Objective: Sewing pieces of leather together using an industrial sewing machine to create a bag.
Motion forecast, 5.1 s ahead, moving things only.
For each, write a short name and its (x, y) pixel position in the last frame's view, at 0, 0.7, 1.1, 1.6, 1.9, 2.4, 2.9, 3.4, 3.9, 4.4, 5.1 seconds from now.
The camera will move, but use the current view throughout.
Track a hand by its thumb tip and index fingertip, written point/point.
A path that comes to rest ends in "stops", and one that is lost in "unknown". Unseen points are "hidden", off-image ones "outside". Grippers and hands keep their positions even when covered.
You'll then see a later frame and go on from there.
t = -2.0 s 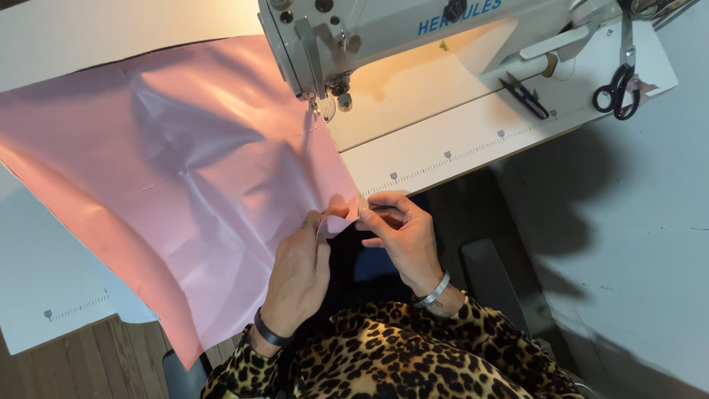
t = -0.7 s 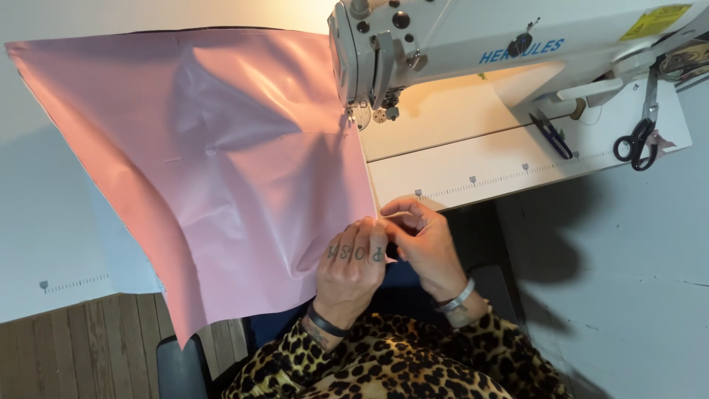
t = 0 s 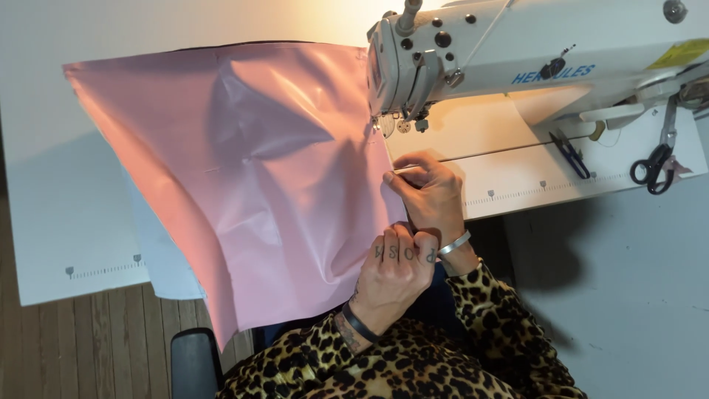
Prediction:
pink leather bag piece: (260, 177) (254, 161) (271, 168) (275, 165) (274, 174) (279, 170) (276, 165) (274, 170) (272, 166) (272, 166) (268, 170)
left hand: (428, 243)/(411, 239) (342, 149)/(348, 143) (350, 137)/(367, 114) (361, 114)/(365, 105) (355, 119)/(362, 106) (355, 121)/(364, 109) (357, 119)/(363, 107) (355, 122)/(363, 108) (357, 119)/(369, 102) (355, 111)/(364, 100) (352, 119)/(363, 104)

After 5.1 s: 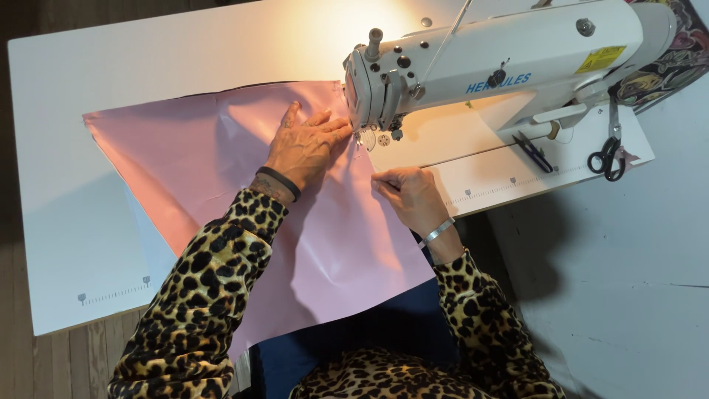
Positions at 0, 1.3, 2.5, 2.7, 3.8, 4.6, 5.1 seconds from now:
pink leather bag piece: (271, 194) (247, 148) (258, 151) (261, 152) (248, 121) (240, 117) (243, 115)
left hand: (341, 142)/(350, 129) (353, 173)/(351, 149) (368, 239)/(371, 204) (367, 238)/(373, 202) (358, 214)/(365, 177) (354, 188)/(362, 170) (357, 200)/(362, 180)
right hand: (378, 182)/(376, 175) (373, 179)/(377, 169) (376, 191)/(378, 186) (379, 193)/(383, 190) (381, 174)/(373, 158) stops

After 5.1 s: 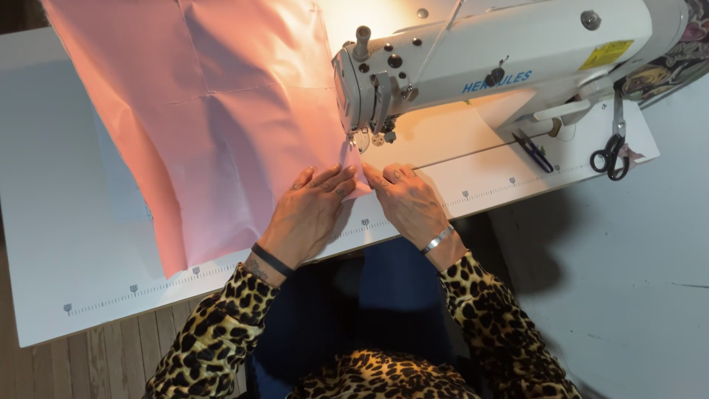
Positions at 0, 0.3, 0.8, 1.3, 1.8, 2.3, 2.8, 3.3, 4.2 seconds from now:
pink leather bag piece: (222, 120) (223, 117) (218, 124) (215, 121) (211, 118) (204, 113) (215, 108) (221, 116) (218, 116)
left hand: (344, 206)/(350, 185) (349, 201)/(355, 182) (352, 198)/(356, 184) (356, 200)/(359, 185) (353, 196)/(352, 184) (346, 188)/(353, 170) (346, 183)/(352, 168) (349, 190)/(357, 175) (341, 206)/(345, 172)
right hand: (382, 188)/(365, 163) (381, 189)/(364, 165) (379, 188)/(362, 169) (383, 183)/(361, 162) (382, 181)/(363, 162) (395, 175)/(375, 152) (519, 162)/(517, 152) (513, 163)/(517, 148) (494, 171)/(501, 150)

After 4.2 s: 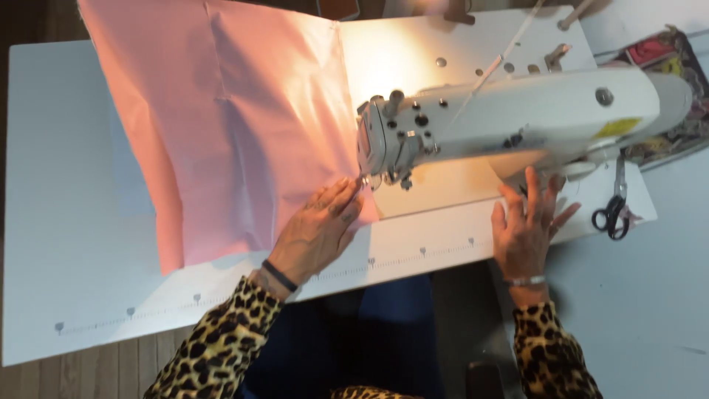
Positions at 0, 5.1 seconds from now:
pink leather bag piece: (241, 135) (201, 193)
left hand: (351, 231)/(359, 198) (340, 193)/(344, 166)

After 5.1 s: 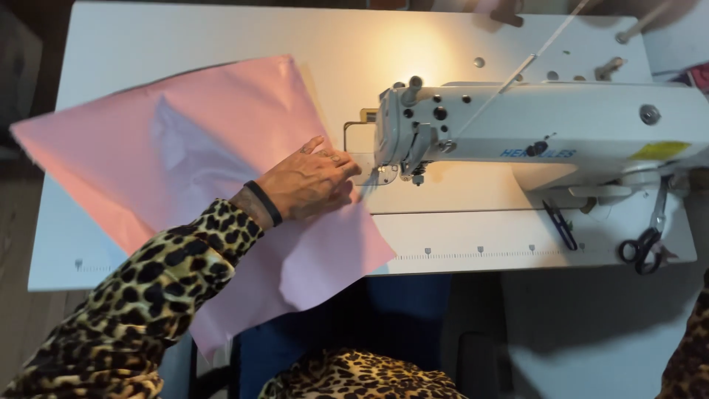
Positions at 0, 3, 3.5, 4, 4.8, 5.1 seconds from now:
pink leather bag piece: (211, 183) (169, 254) (162, 275) (171, 265) (120, 327) (108, 342)
dark blue thread snips: (559, 225) (559, 225) (559, 225) (559, 225) (556, 219) (542, 243)
left hand: (348, 201)/(356, 174) (319, 276)/(318, 262) (313, 298)/(312, 288) (302, 319)/(306, 308) (299, 308)/(296, 303) (305, 289)/(305, 284)

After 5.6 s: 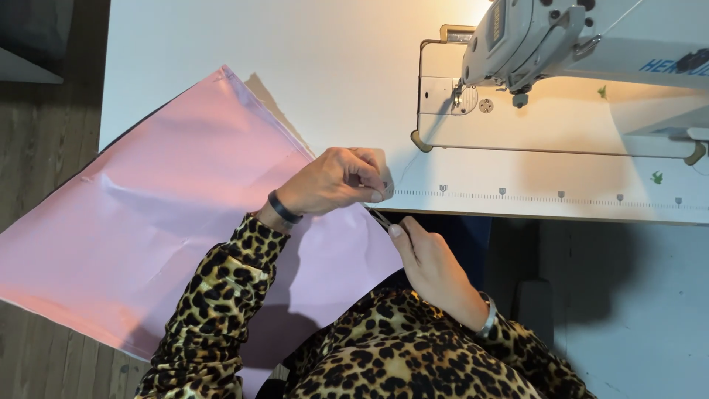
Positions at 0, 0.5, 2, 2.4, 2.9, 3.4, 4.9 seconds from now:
pink leather bag piece: (199, 227) (196, 225) (227, 231) (232, 226) (241, 223) (239, 219) (247, 220)
dark blue thread snips: (384, 222) (376, 218) (409, 257) (410, 231) (397, 149) (321, 83) (315, 76)
left hand: (381, 200)/(382, 198) (375, 198)/(375, 199) (247, 69)/(236, 65) (236, 30)/(229, 30) (274, 65)/(273, 57) (279, 56)/(273, 55) (274, 83)/(267, 72)
right hand: (393, 231)/(399, 240) (378, 221)/(383, 231) (382, 261)/(397, 266) (418, 240)/(416, 249) (392, 154)/(407, 151) (311, 90)/(336, 93) (314, 74)/(336, 97)

